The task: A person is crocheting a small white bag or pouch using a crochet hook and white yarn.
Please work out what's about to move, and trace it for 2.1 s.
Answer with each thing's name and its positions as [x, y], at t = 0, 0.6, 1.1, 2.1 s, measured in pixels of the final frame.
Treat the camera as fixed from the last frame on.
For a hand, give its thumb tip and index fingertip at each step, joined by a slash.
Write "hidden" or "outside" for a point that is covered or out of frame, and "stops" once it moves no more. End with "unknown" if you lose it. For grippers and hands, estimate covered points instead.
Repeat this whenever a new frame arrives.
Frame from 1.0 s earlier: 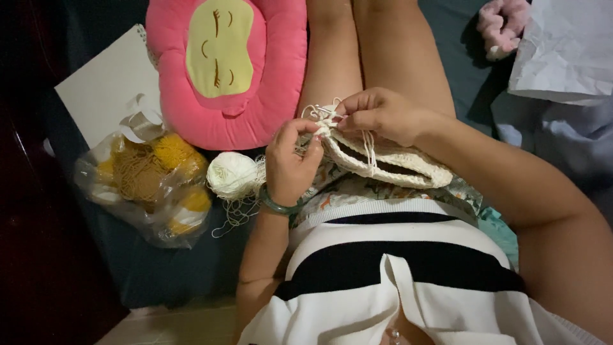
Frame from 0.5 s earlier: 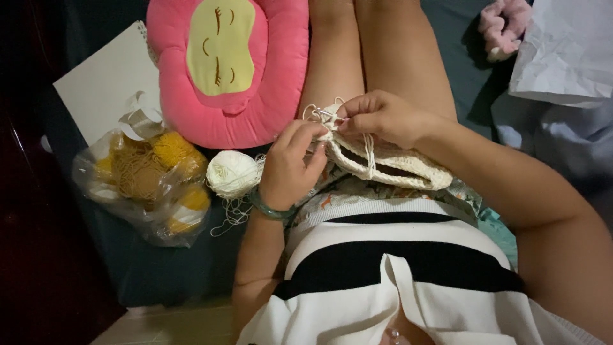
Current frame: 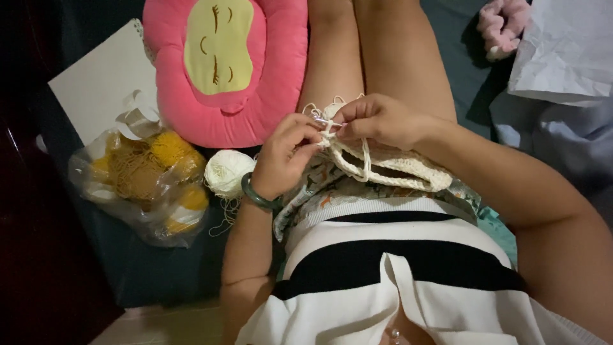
white crocheted pouch: [385, 162] [386, 162] [385, 161] [398, 163]
crochet hook with pink handle: [338, 125] [338, 123] [341, 119] [368, 119]
left hand: [318, 142]/[320, 140] [319, 145]/[322, 139] [317, 148]/[325, 136] [346, 140]/[342, 132]
right hand: [337, 136]/[328, 139] [341, 134]/[333, 136] [344, 130]/[339, 133] [366, 144]/[357, 130]

